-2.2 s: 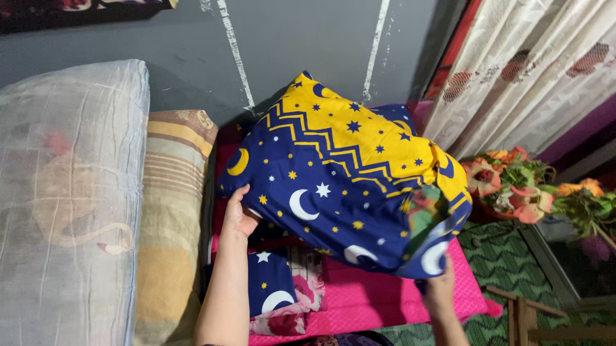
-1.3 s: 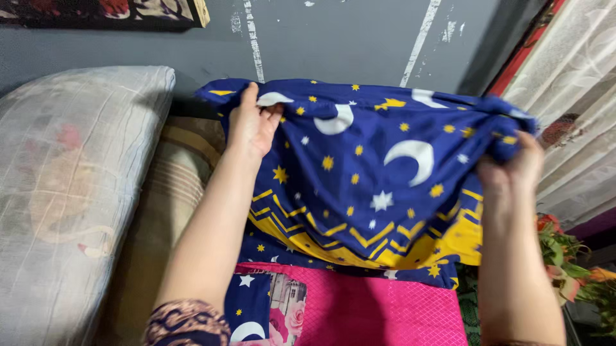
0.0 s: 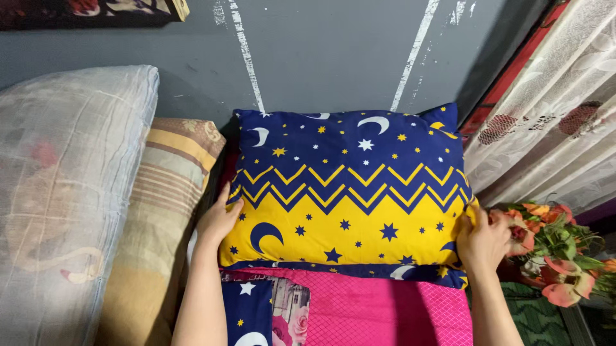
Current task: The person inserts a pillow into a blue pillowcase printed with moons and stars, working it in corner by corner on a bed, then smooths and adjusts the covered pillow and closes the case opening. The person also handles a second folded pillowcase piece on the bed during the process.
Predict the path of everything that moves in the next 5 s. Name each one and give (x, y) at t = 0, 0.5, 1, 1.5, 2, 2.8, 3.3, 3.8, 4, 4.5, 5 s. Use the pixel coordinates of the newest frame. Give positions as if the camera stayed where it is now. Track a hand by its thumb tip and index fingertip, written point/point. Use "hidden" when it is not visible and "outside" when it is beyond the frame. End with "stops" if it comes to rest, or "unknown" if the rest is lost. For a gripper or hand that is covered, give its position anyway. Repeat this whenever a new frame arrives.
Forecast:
blue moon-and-star pillowcase: (246, 312) (246, 312) (246, 312) (246, 312) (246, 312) (239, 308) (291, 288) (324, 310) (332, 310) (348, 317) (340, 302)
left hand: (241, 201)/(225, 182) (337, 166)/(326, 141) (349, 160)/(336, 139) (337, 165)/(330, 150) (269, 256)/(269, 237) (245, 325)/(231, 289) (264, 321)/(263, 302) (315, 333)/(304, 304) (301, 313)/(305, 307) (328, 330)/(331, 319) (228, 293)/(229, 276)
right hand: (461, 220)/(473, 207) (382, 159)/(397, 134) (390, 151)/(405, 134) (404, 186)/(406, 174) (349, 272)/(343, 261) (270, 312)/(268, 311) (315, 318)/(319, 298) (336, 337)/(334, 325) (359, 330)/(359, 313) (344, 331)/(354, 311) (443, 305)/(441, 291)

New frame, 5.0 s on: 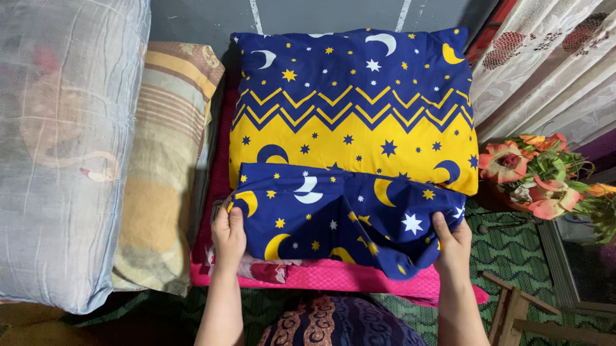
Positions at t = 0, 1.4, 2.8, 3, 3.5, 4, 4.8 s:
blue moon-and-star pillowcase: (342, 216) (329, 231) (335, 179) (337, 177) (335, 177) (337, 185) (313, 124)
left hand: (237, 207)/(237, 194) (235, 224)/(237, 216) (224, 106)/(212, 77) (263, 151)/(258, 127) (260, 221)/(224, 206) (255, 251)/(242, 229) outside
right hand: (436, 216)/(436, 205) (342, 257)/(340, 233) (477, 115)/(485, 101) (444, 142)/(454, 120) (348, 134)/(345, 106) (316, 112)/(310, 93) (443, 107)/(448, 77)

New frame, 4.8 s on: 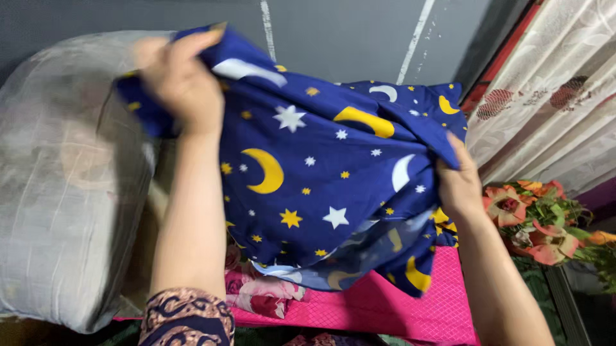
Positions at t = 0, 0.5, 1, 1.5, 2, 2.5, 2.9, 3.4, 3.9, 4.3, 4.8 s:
blue moon-and-star pillowcase: (322, 168) (327, 207) (306, 226) (321, 202) (341, 183) (341, 189) (337, 195) (339, 167) stops
stained grey pillow: (72, 183) (72, 183) (72, 183) (72, 183) (72, 183) (72, 183) (72, 183) (72, 183) (72, 183) (91, 188) (94, 177)
left hand: (196, 42)/(208, 33) (253, 172)/(234, 155) (226, 185)/(224, 168) (203, 134)/(192, 111) (277, 148)/(273, 123) (277, 250)/(256, 232) (261, 266)/(238, 248) (201, 251)/(202, 237) (45, 157)/(33, 133) (4, 145)/outside outside
right hand: (437, 157)/(439, 133) (403, 171)/(402, 165) (356, 221)/(348, 214) (416, 186)/(416, 168) (418, 194)/(434, 161) (401, 261)/(413, 243) (402, 257)/(432, 231) (290, 250)/(290, 217) (104, 176)/(100, 129) (131, 144)/(173, 110) (133, 145)/(170, 109)

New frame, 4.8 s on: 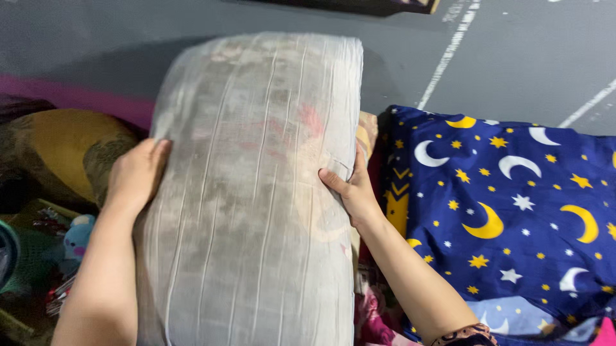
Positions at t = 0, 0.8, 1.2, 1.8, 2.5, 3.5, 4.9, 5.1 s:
blue moon-and-star pillowcase: (510, 221) (510, 221) (510, 221) (510, 221) (401, 222) (428, 223) (550, 190) (517, 183)
stained grey pillow: (255, 192) (569, 267) (543, 273) (538, 277) (538, 272) outside (498, 314) (506, 312)
left hand: (166, 142)/(162, 148) (512, 275)/(495, 274) (529, 282)/(503, 286) (466, 259)/(433, 219) (419, 251)/(427, 240) (408, 263)/(408, 260) (473, 255)/(484, 234) (408, 242)/(413, 229)
right hand: (319, 172)/(346, 135) outside outside outside outside outside outside/(612, 285) outside

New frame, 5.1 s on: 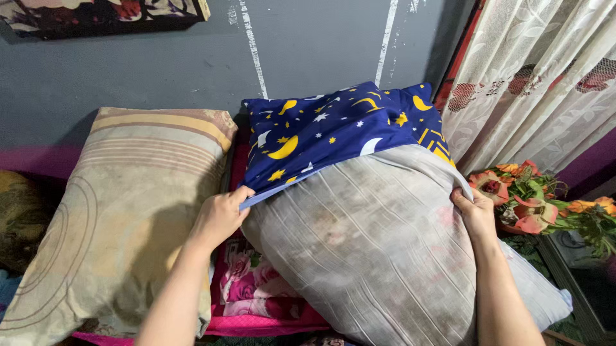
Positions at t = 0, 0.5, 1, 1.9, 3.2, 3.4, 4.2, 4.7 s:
blue moon-and-star pillowcase: (322, 135) (310, 132) (306, 138) (302, 147) (302, 158) (309, 152) (314, 165) (299, 161)
stained grey pillow: (385, 245) (387, 243) (399, 239) (414, 223) (408, 239) (401, 243) (438, 273) (411, 253)
left hand: (250, 206)/(251, 194) (256, 211)/(260, 202) (267, 204)/(264, 206) (284, 235)/(278, 245) (341, 215)/(335, 207) (351, 189)/(352, 183) (391, 204)/(387, 204) (357, 167)/(347, 157)
right hand: (455, 191)/(452, 194) (434, 202)/(451, 184) (296, 257)/(276, 236) (336, 201)/(320, 188) (429, 192)/(445, 161) (410, 204)/(426, 177) (357, 246)/(364, 233) (362, 200)/(378, 153)

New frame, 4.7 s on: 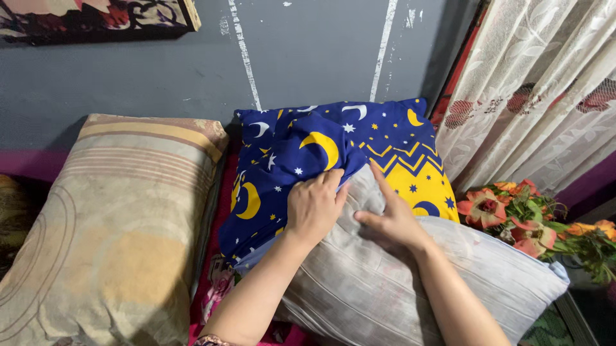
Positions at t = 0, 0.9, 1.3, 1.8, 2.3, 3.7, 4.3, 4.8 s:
blue moon-and-star pillowcase: (289, 178) (296, 185) (301, 191) (305, 194) (339, 142) (310, 154) (302, 155) (298, 174)
stained grey pillow: (404, 274) (401, 281) (412, 279) (404, 281) (359, 264) (393, 237) (377, 234) (411, 235)
left hand: (349, 183)/(339, 173) (302, 242)/(305, 236) (307, 277)/(306, 274) (273, 300)/(269, 294) (220, 221)/(212, 226) (288, 239)/(281, 235) (282, 245)/(279, 239) (337, 277)/(336, 269)
right hand: (355, 217)/(372, 169) (376, 206)/(375, 191) (383, 203)/(385, 191) (385, 204)/(386, 191) (449, 159)/(460, 145) (312, 223)/(312, 198) (342, 262)/(368, 230) (337, 247)/(341, 225)

